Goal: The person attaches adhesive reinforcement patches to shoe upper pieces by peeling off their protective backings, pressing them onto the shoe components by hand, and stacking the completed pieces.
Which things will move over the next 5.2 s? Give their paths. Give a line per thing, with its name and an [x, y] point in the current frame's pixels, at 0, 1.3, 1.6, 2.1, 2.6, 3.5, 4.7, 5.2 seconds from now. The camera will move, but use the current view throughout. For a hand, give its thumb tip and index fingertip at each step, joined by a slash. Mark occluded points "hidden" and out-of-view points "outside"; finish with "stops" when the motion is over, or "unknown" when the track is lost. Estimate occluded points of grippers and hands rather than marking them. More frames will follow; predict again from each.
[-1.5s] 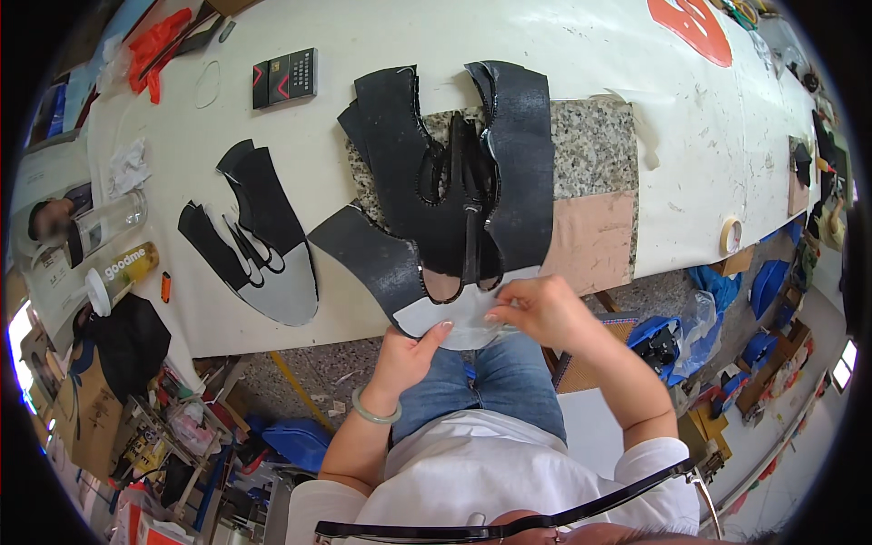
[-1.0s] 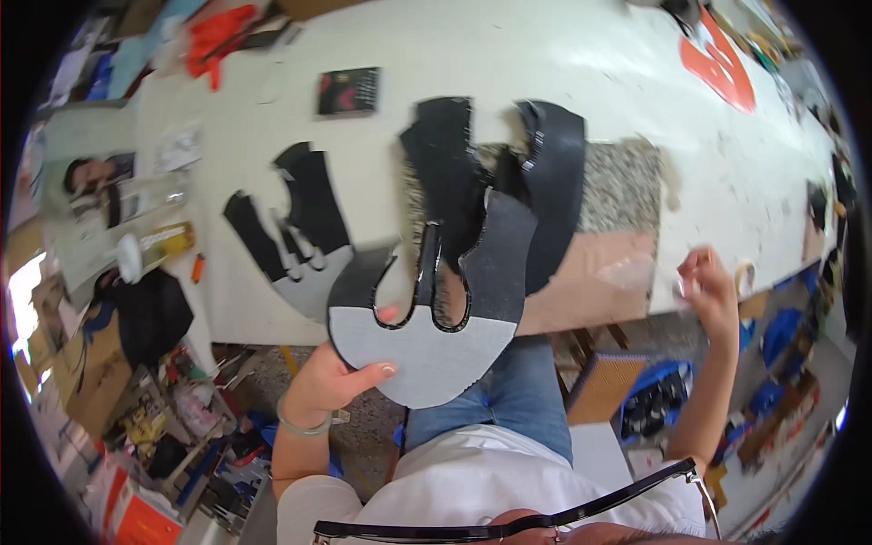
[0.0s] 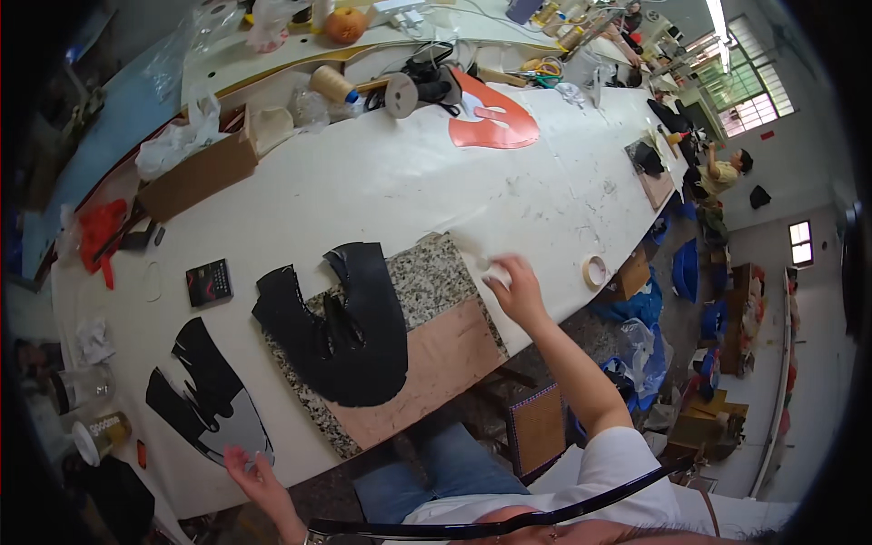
grey adhesive toe patch: [484, 266] [358, 380] [358, 379] [357, 377] [356, 376] [357, 382] [337, 374] [356, 369]
left hand: [255, 459]/[227, 449] [326, 374]/[310, 358] [327, 376]/[303, 357] [327, 376]/[305, 359] [326, 376]/[300, 357] [348, 372]/[341, 359] [373, 403]/[374, 382] [364, 405]/[342, 368]
right hand: [487, 287]/[491, 265] [383, 357]/[388, 330] [384, 358]/[391, 326] [384, 356]/[393, 326] [387, 354]/[392, 327] [362, 359]/[360, 356] [353, 346]/[352, 341] [381, 406]/[363, 385]

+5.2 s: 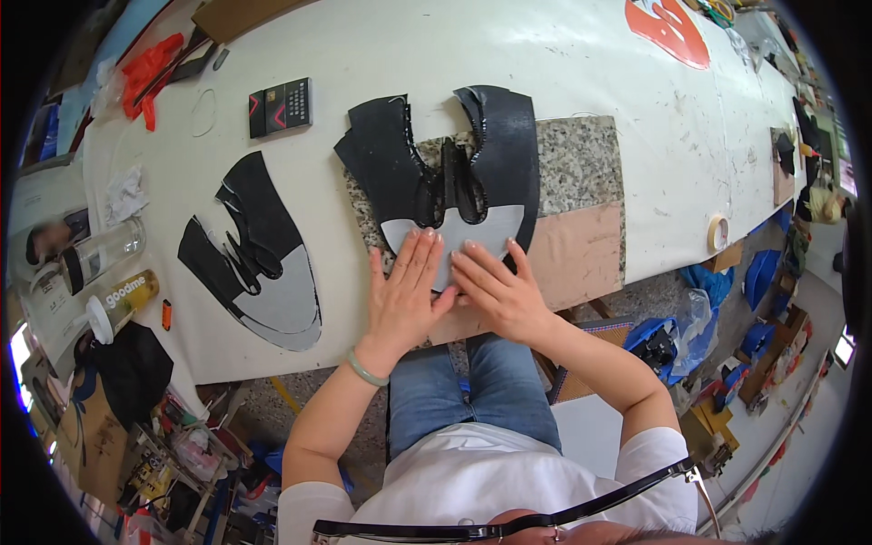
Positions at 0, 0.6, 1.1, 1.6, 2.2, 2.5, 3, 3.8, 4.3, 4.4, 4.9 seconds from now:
black leather shoe upper: [447, 204] [447, 204] [447, 204] [447, 204] [450, 215] [457, 251] [473, 270] [476, 265] [480, 267] [475, 266] [447, 263]
grey adhesive toe patch: [452, 245] [457, 250] [437, 256] [430, 263] [452, 266] [484, 286] [501, 307] [507, 301] [503, 307] [491, 312] [470, 308]
clear backing film: hidden hidden hidden hidden hidden hidden hidden hidden [498, 330] [503, 311] [496, 300]
left hand: [448, 290]/[436, 240] [455, 278]/[423, 227] [393, 267]/[378, 221] [365, 278]/[348, 258] [400, 241]/[399, 238] [437, 319]/[444, 311] [461, 344]/[467, 339] [479, 354]/[480, 350] [464, 354]/[463, 345] [440, 340]/[444, 331] [459, 323]/[460, 316]
right hand: [471, 298]/[459, 269] [499, 263]/[497, 227] [441, 272]/[442, 208] [425, 256]/[429, 175] [454, 268]/[447, 216] [474, 304]/[461, 275] [503, 340]/[493, 320] [506, 349]/[503, 338] [512, 332]/[507, 328] [527, 307]/[517, 314] [523, 286]/[508, 291]

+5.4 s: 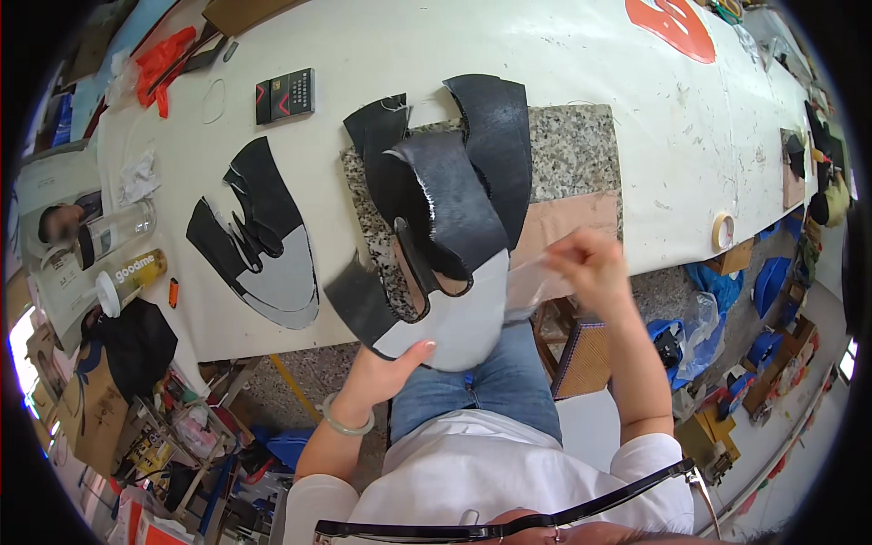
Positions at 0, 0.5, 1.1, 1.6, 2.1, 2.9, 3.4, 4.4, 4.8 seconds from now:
black leather shoe upper: [436, 279] [288, 349] [267, 339] [286, 350] [224, 337] [267, 405] [357, 483] [151, 454] [226, 263]
grey adhesive toe patch: [456, 327] [323, 386] [302, 381] [329, 408] [279, 376] [316, 422] [417, 496] [180, 464] [267, 285]
clear backing film: [529, 283] [560, 355] [418, 360] [392, 377] [390, 382] hidden hidden [580, 327] hidden
left hand: [425, 352]/[425, 328] [299, 409]/[272, 330] [262, 401]/[250, 357] [299, 434]/[300, 409] [235, 419]/[225, 402] [319, 407]/[309, 399] [397, 467]/[388, 457] [156, 458]/[150, 457] [261, 266]/[256, 262]
right hand: [549, 255]/[553, 251] [580, 357]/[572, 341] [381, 366]/[383, 324] [353, 371]/[362, 357] [329, 332]/[321, 299] [317, 390]/[290, 385] [396, 458]/[392, 456] [578, 293]/[573, 286] [580, 335]/[576, 336]

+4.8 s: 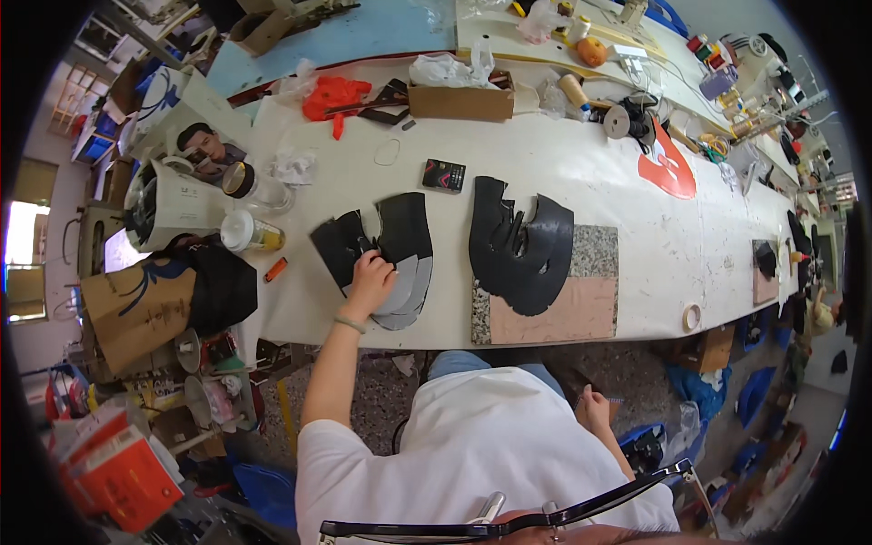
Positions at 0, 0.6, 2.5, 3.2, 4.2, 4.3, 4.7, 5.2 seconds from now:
grey adhesive toe patch: hidden hidden hidden hidden [578, 160] [577, 160] [568, 164] [607, 199]
stack of cream toe patches: [526, 99] [526, 99] [526, 99] [521, 103] [586, 158] [584, 157] [576, 159] [561, 141]
left hand: [394, 273]/[389, 269] [403, 275]/[403, 252] [474, 281]/[461, 263] [475, 302]/[455, 292] [555, 165]/[558, 171] [552, 160]/[558, 170] [555, 165]/[554, 166] [602, 209]/[591, 183]
right hand: [584, 390]/[580, 396] [465, 307]/[466, 301] [570, 371]/[570, 349] [528, 105]/[534, 95] [562, 181]/[567, 171] [560, 180]/[563, 172] [576, 167]/[573, 167] [624, 213]/[620, 208]

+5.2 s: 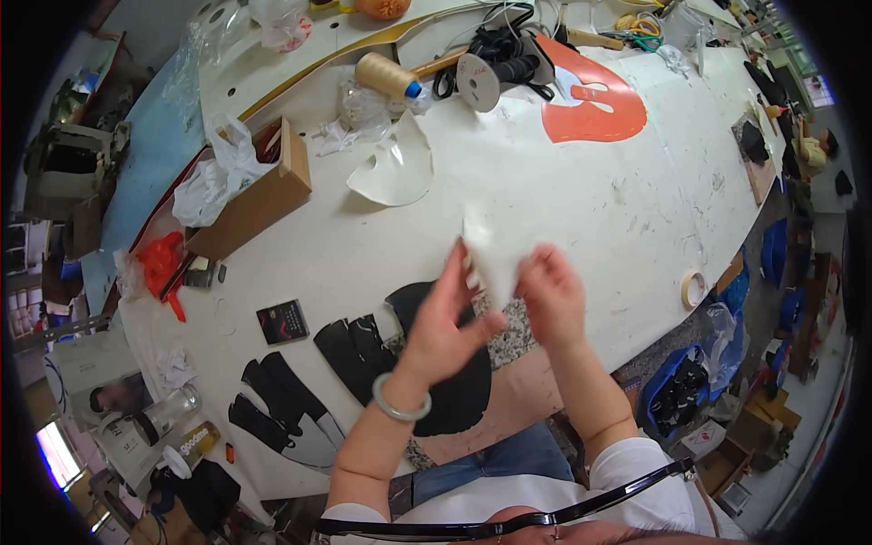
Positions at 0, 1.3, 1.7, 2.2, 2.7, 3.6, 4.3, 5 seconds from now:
black leather shoe upper: [422, 368] [422, 368] [422, 368] [422, 368] [422, 368] [422, 368] [401, 381] [392, 387]
grey adhesive toe patch: [493, 259] [426, 411] [427, 407] [429, 401] [429, 392] [418, 391] [425, 402] [426, 401]
cream backing paper: [493, 259] [427, 411] [428, 407] [430, 400] [430, 389] [421, 385] [421, 399] [431, 394]
left hand: [485, 297]/[454, 243] [398, 412]/[389, 408] [402, 409]/[389, 406] [440, 415]/[435, 395] [447, 413]/[432, 381] [410, 403]/[364, 380] [379, 410]/[393, 411] [405, 421]/[410, 416]
right hand: [534, 264]/[524, 251] [453, 391]/[465, 384] [452, 389]/[466, 383] [449, 383]/[476, 361] [451, 389]/[465, 373] [425, 406]/[412, 380] [404, 429]/[415, 404] [421, 423]/[421, 412]

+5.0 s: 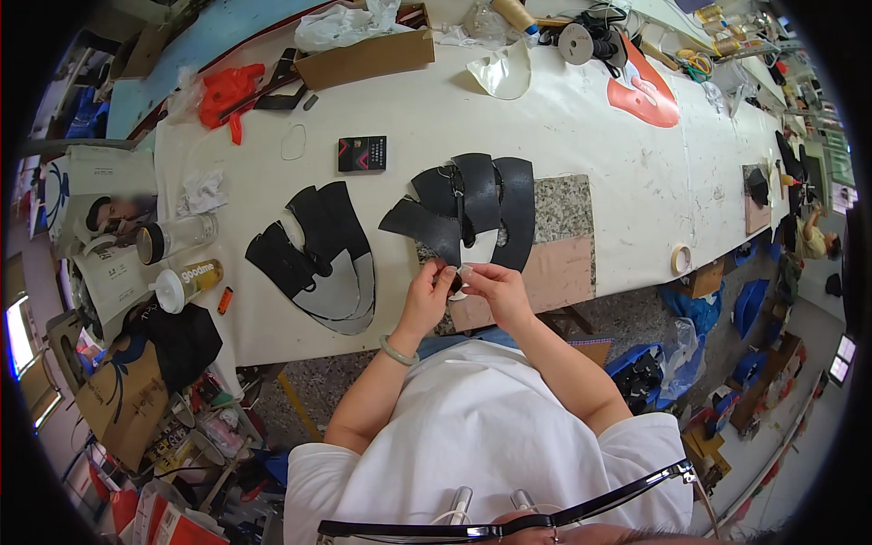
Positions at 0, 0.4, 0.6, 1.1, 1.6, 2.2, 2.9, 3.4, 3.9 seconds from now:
black leather shoe upper: [450, 234] [449, 234] [444, 237] [440, 239] [448, 244] [447, 275] [445, 272] [444, 271] [441, 266]
grey adhesive toe patch: [474, 256] [465, 268] [459, 273] [453, 275] [465, 270] [471, 281] [456, 301] [455, 297] [450, 294]
cream backing paper: [477, 253] [543, 215] [592, 89] [508, 73] stops
left hand: [451, 269]/[452, 271] [408, 268]/[416, 273] [408, 271]/[415, 271] [419, 273]/[421, 283] [429, 287]/[430, 291] [450, 320]/[447, 317] [438, 315]/[439, 315] [434, 306]/[440, 304] [435, 304]/[436, 294]
right hand: [466, 274]/[463, 268] [578, 192]/[570, 192] [607, 103]/[608, 100] [461, 279]/[458, 248] [454, 297]/[449, 284] [466, 321]/[460, 314] [483, 297]/[476, 300] [497, 282]/[489, 288] [465, 310]/[475, 283]

